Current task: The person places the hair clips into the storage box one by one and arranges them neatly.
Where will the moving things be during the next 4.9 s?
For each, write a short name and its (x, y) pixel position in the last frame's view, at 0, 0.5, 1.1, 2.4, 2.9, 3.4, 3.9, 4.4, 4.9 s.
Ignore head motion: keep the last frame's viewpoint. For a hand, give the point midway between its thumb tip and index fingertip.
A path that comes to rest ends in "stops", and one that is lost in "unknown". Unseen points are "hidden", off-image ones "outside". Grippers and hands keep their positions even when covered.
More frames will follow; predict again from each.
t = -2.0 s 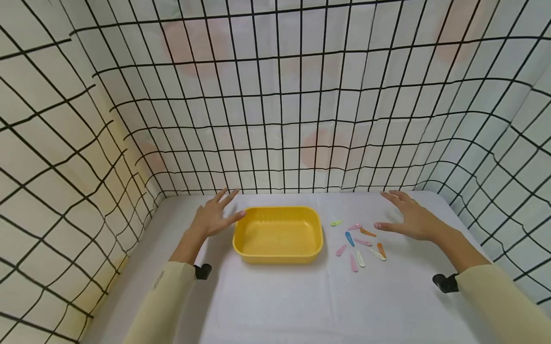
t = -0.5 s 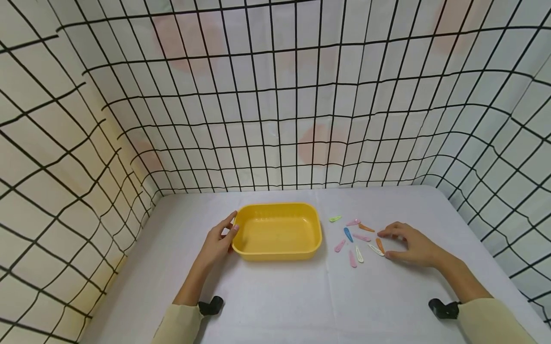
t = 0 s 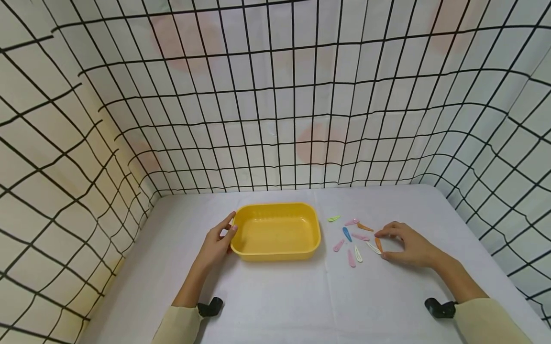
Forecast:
orange hair clip: (379, 245) (379, 244) (379, 241) (345, 220) (317, 219) (290, 223) (270, 227) (258, 232) (253, 235)
right hand: (381, 245) (382, 246) (381, 243) (347, 222) (319, 220) (292, 225) (274, 228) (260, 232) (256, 236)

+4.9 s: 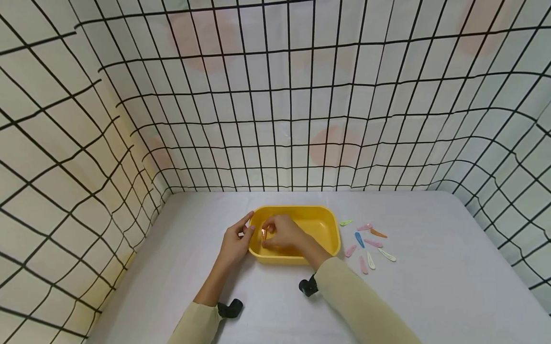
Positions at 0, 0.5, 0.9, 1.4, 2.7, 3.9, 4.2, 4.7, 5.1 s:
right hand: (267, 237) (265, 238) (265, 237) (277, 231) (360, 223) (394, 242) (394, 247) (391, 252) (389, 254)

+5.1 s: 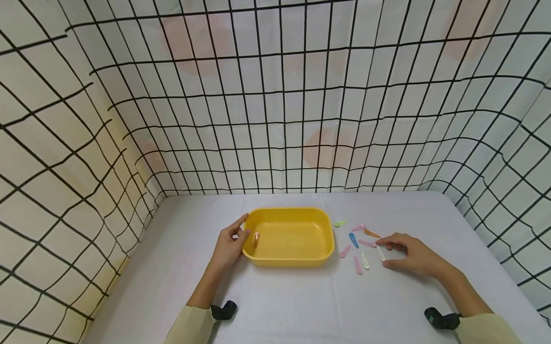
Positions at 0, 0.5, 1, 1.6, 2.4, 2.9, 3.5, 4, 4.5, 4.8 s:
white hair clip: (381, 253) (381, 254) (383, 249) (376, 239) (336, 224) (312, 223) (288, 224) (273, 229) (268, 231) (265, 235)
right hand: (383, 253) (383, 254) (385, 249) (379, 240) (339, 226) (315, 225) (291, 226) (276, 230) (271, 233) (268, 237)

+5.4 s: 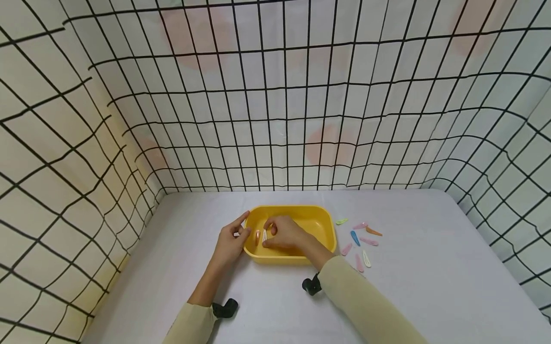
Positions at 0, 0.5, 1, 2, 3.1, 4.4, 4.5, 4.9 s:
right hand: (268, 237) (266, 239) (267, 237) (315, 220) (376, 226) (375, 239) stops

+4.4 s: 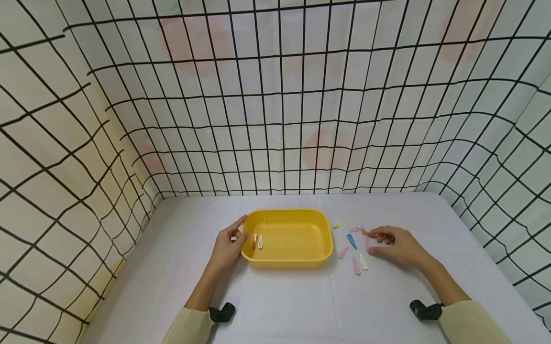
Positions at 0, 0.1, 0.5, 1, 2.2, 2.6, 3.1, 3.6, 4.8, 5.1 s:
pink hair clip: (368, 244) (368, 244) (368, 244) (368, 246) (359, 236) (348, 229) (326, 225) (299, 227) (268, 233) (266, 237)
right hand: (371, 242) (371, 242) (370, 243) (370, 244) (362, 237) (352, 230) (328, 226) (302, 229) (271, 233) (269, 237)

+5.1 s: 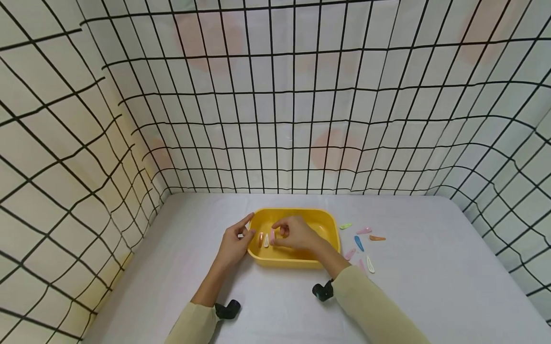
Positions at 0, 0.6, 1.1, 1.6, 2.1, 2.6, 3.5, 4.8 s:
right hand: (275, 236) (274, 241) (273, 241) (277, 237) (297, 228) (328, 225) (371, 247) (372, 263)

